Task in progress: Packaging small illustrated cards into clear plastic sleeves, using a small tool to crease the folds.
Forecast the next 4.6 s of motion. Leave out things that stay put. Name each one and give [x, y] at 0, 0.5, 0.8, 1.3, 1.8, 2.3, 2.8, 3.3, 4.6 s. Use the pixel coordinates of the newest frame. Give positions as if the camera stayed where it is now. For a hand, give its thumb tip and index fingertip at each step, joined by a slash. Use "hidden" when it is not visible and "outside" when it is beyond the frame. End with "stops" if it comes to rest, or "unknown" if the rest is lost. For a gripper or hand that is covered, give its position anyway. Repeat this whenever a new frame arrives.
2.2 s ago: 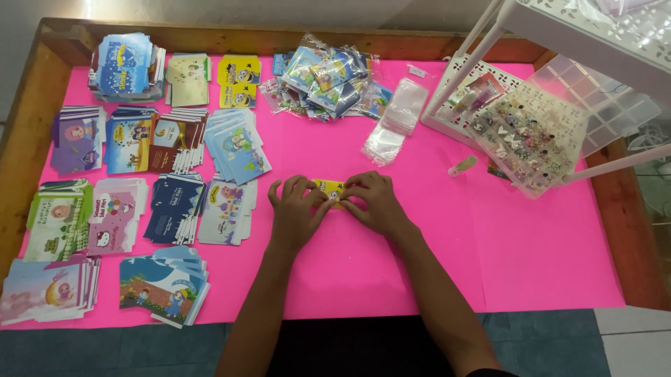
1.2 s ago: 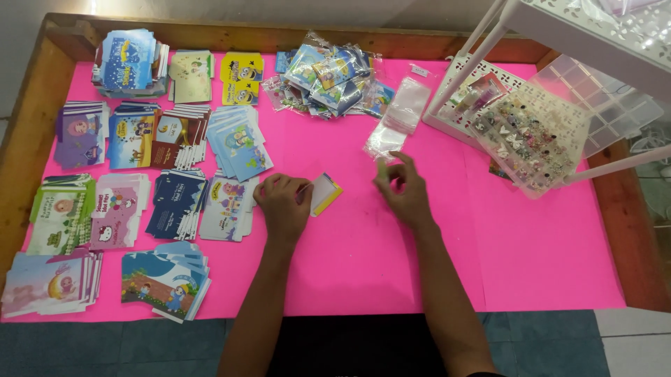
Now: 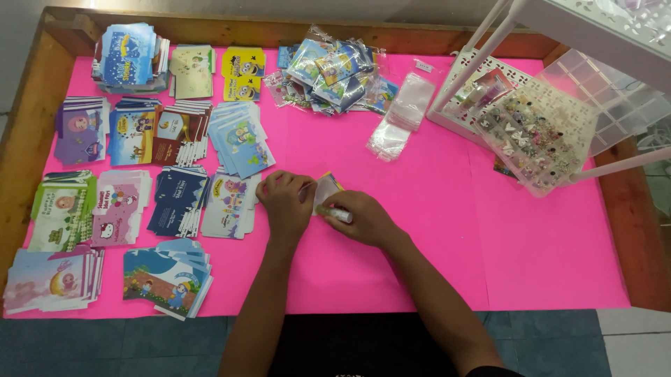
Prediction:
small glue stick: [335, 214] [359, 198] [353, 190] [397, 167] [462, 153] [462, 161] stops
left hand: [316, 186]/[313, 184] [320, 188]/[315, 185] [321, 187]/[315, 184] [327, 195]/[329, 176] [334, 201]/[339, 198] [328, 206]/[343, 192] [329, 208]/[342, 186] [332, 205]/[336, 189] [331, 198]/[330, 197]
right hand: [328, 219]/[327, 205] [347, 203]/[348, 191] [344, 194]/[344, 180] [389, 172]/[394, 155] [451, 156]/[472, 144] [449, 164]/[464, 156] [468, 153]/[512, 153] [342, 196]/[346, 185] [358, 180]/[362, 172]

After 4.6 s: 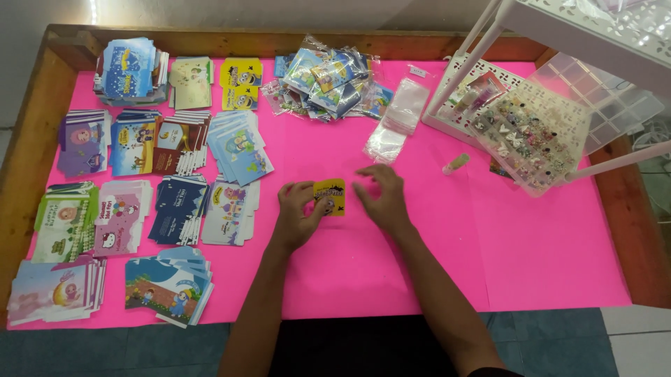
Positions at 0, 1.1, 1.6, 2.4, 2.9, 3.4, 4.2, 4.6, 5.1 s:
yellow cartoon card envelope: [328, 198] [337, 205] [349, 204] [350, 203] [356, 182] [357, 180] [336, 208] [332, 221] [330, 178]
clear plastic sleeve: hidden [351, 184] [330, 179] [333, 197] [343, 213] [341, 216] [336, 213] [332, 221] [330, 178]
left hand: [327, 201]/[327, 200] [338, 209]/[336, 213] [322, 192]/[331, 192] [330, 199]/[333, 198] [340, 211]/[340, 212] [337, 207]/[340, 208] [333, 203]/[335, 209] [335, 202]/[341, 204] [301, 179]/[302, 164]
right hand: [354, 184]/[358, 176] [367, 179]/[351, 174] [352, 204]/[356, 205] [353, 204]/[356, 203] [360, 184]/[365, 181] [363, 182]/[366, 183] [344, 200]/[347, 187] [338, 208]/[340, 206] [340, 180]/[348, 187]

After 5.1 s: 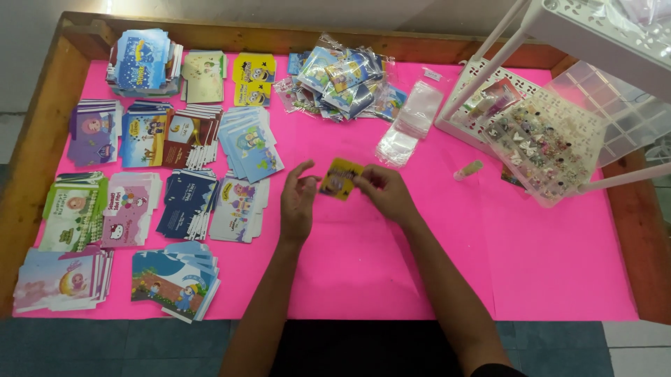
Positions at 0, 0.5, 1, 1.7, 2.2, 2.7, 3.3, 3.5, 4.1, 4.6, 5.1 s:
yellow cartoon card envelope: [342, 179] [305, 62] [296, 67] stops
clear plastic sleeve: [342, 179] [305, 62] [296, 67] stops
maroon card envelope with white back: [179, 141] [179, 141] [179, 141] [183, 141] [173, 129] [355, 210] [349, 174] stops
left hand: [313, 179]/[314, 164] [308, 179]/[316, 172] [333, 194]/[335, 189] [213, 154]/[192, 148] [172, 142]/[174, 144] [339, 185]/[342, 190] [355, 199]/[356, 193] [342, 204]/[347, 201] [346, 206]/[348, 201] [344, 201]/[347, 199] [345, 198]/[346, 198]
right hand: [352, 181]/[360, 189] [317, 69]/[318, 71] [361, 195]/[354, 188] [358, 200]/[351, 194] [359, 200]/[351, 195] [378, 198]/[372, 178] [367, 199]/[363, 187] [365, 204]/[364, 190] [359, 207]/[360, 205] [357, 201]/[361, 199] [354, 202]/[360, 198]

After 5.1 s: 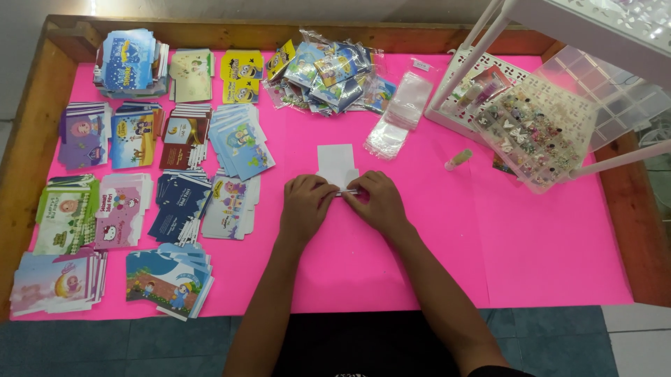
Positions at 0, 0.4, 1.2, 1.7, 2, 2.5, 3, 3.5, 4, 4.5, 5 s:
maroon card envelope with white back: [337, 171] [336, 170] [337, 171] [330, 174] [334, 173] [351, 186] stops
left hand: [334, 191]/[336, 191] [326, 193]/[328, 191] [329, 193]/[322, 187] [335, 205]/[343, 189] [326, 205]/[335, 204] [337, 211]/[339, 202] [339, 209]/[332, 207] [339, 204]/[332, 202] [345, 200]/[325, 177] [342, 202]/[324, 170] [328, 203]/[326, 187]
right hand: [344, 195]/[350, 190] [353, 195]/[354, 188] [359, 195]/[356, 184] [366, 196]/[346, 176] [364, 200]/[351, 178] [348, 207]/[349, 203] [349, 208]/[352, 205] [350, 204]/[352, 200] [356, 204]/[355, 198] stops

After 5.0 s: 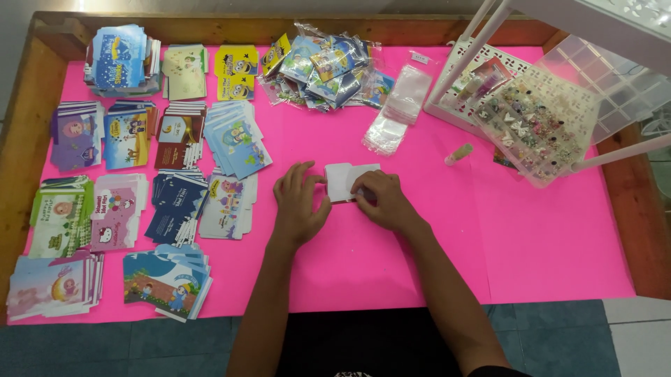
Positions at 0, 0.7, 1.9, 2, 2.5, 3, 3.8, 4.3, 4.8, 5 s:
left hand: [326, 200]/[324, 184] [331, 197]/[328, 181] [335, 193]/[329, 188] [334, 192]/[330, 189] [335, 197]/[335, 190] [342, 200]/[339, 193] [340, 200]/[341, 196] stops
right hand: [356, 200]/[354, 195] [363, 188]/[362, 182] [352, 194]/[347, 180] [349, 197]/[344, 184] [352, 193]/[345, 182] [354, 198]/[347, 179] [351, 196]/[344, 188] stops

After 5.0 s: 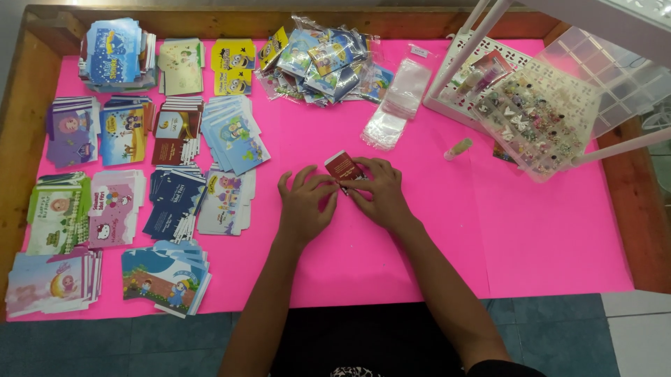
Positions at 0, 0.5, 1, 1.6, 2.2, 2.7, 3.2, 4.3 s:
maroon card envelope with white back: [344, 171] [344, 171] [344, 171] [345, 172] [346, 172] [345, 171] [336, 171] [343, 191]
left hand: [335, 194]/[338, 189] [336, 196]/[338, 192] [335, 194]/[336, 186] [350, 186]/[334, 181] [349, 187]/[335, 180] [342, 189]/[332, 172] [333, 186]/[327, 163] [334, 188]/[334, 180]
right hand: [348, 191]/[341, 185] [347, 193]/[341, 185] [344, 193]/[342, 184] [360, 176]/[362, 168] [366, 180]/[367, 175] [369, 177]/[353, 154] [366, 188]/[364, 140] [395, 150]/[398, 141]

